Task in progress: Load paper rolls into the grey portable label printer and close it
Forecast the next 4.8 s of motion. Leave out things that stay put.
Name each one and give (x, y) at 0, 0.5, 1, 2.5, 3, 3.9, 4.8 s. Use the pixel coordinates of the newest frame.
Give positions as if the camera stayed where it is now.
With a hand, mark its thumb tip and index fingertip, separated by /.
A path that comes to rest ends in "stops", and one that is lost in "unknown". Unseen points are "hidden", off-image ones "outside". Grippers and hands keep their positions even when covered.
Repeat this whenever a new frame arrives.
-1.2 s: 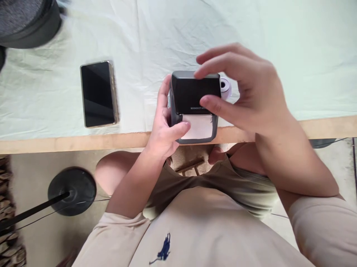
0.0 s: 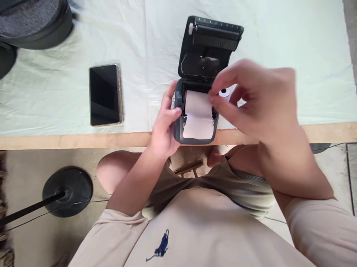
thin paper roll with wide black core: (199, 108) (294, 43) (249, 78) hidden (253, 74) stops
white paper roll with narrow core: (224, 93) (224, 93) (224, 93) (217, 91) (198, 109) (199, 127) (201, 106)
right hand: (217, 95)/(221, 97) (285, 55)/(269, 19) (208, 108)/(212, 76) (220, 104)/(206, 77) (205, 113)/(200, 118) (195, 116)/(196, 86) (230, 84)/(247, 91)

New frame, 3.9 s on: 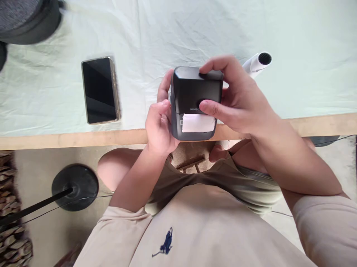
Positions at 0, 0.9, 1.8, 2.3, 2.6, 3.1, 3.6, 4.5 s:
thin paper roll with wide black core: (257, 64) (257, 64) (257, 64) (257, 64) (277, 46) hidden (204, 94) (195, 93)
white paper roll with narrow core: (198, 122) (200, 100) (243, 80) (224, 89) stops
left hand: (170, 92)/(177, 71) (175, 95)/(176, 75) (170, 93)/(169, 78) (171, 87)/(175, 71) (171, 90)/(175, 72) (180, 94)/(176, 72) (182, 96)/(175, 77) (181, 97)/(175, 76)
right hand: (193, 111)/(194, 77) (232, 71)/(251, 79) (218, 94)/(225, 81) (241, 76)/(258, 41) (255, 63)/(293, 12) (261, 57)/outside (208, 100)/(203, 96) (210, 104)/(207, 115)

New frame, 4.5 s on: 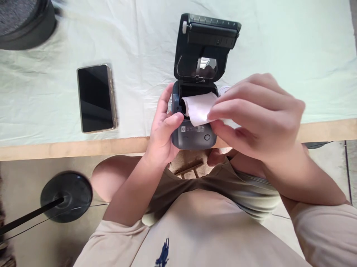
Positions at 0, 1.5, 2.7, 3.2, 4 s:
thin paper roll with wide black core: (199, 107) (205, 110) (202, 130) (198, 138) (197, 112)
left hand: (183, 107)/(176, 85) (191, 113)/(177, 85) (203, 128)/(173, 84) (170, 106)/(181, 105) (180, 110)/(188, 101)
right hand: (213, 115)/(209, 125) (218, 107)/(210, 110) unknown

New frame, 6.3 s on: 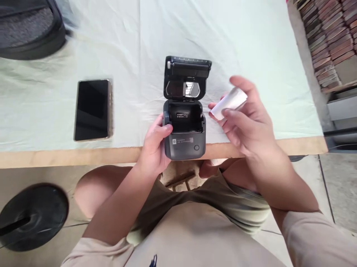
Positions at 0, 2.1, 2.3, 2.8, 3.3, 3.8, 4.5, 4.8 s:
thin paper roll with wide black core: (236, 101) (236, 101) (236, 101) (236, 101) (236, 101) (236, 101) (236, 101) (228, 106)
white paper roll with narrow core: (229, 104) (194, 151) (193, 150) (192, 148) (193, 127) (246, 99) (212, 120) (212, 120)
right hand: (218, 114)/(230, 85) (196, 129)/(190, 106) (190, 137)/(185, 111) (195, 140)/(193, 111) (198, 124)/(191, 118) (233, 110)/(235, 84) (230, 108)/(235, 86) unknown

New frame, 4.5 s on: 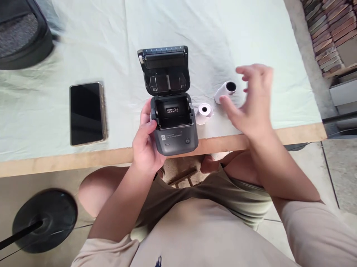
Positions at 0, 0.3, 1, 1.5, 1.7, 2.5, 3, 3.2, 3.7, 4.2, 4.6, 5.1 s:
grey portable label printer: (174, 123) (177, 125) (180, 128) (181, 129) (182, 128) (183, 127) (179, 128) (180, 131) (182, 128) (179, 129) (183, 131) (177, 126)
thin paper roll with wide black core: (225, 92) (215, 98) (183, 119) (184, 121) (185, 116) (182, 130) (180, 149) (179, 155) (185, 149) (178, 129) (185, 131) (241, 78)
left hand: (154, 115)/(154, 101) (157, 114)/(158, 101) (167, 121)/(162, 104) (166, 121)/(160, 103) (168, 122)/(161, 104) (182, 137)/(159, 100) (167, 128)/(163, 105) (174, 125)/(174, 112) (161, 119)/(163, 123) (160, 117)/(170, 118) (174, 124)/(177, 120) (159, 116)/(170, 116)

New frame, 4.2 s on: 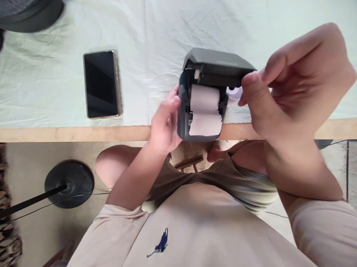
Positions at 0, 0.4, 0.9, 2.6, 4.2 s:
grey portable label printer: (202, 105) (205, 109) (196, 104) (199, 105) (215, 104)
thin paper roll with wide black core: (205, 102) (208, 107) (306, 33) hidden (263, 65)
white paper roll with narrow core: (234, 91) (234, 91) (234, 91) (261, 65) (217, 124)
left hand: (181, 90)/(191, 92) (197, 98)/(199, 95) (178, 90)/(190, 91) (183, 93)/(193, 89) (190, 96)/(189, 86)
right hand: (242, 82)/(257, 94) (212, 104)/(210, 98) (299, 43)/(293, 5) (239, 83)/(248, 32) (222, 109)/(227, 56)

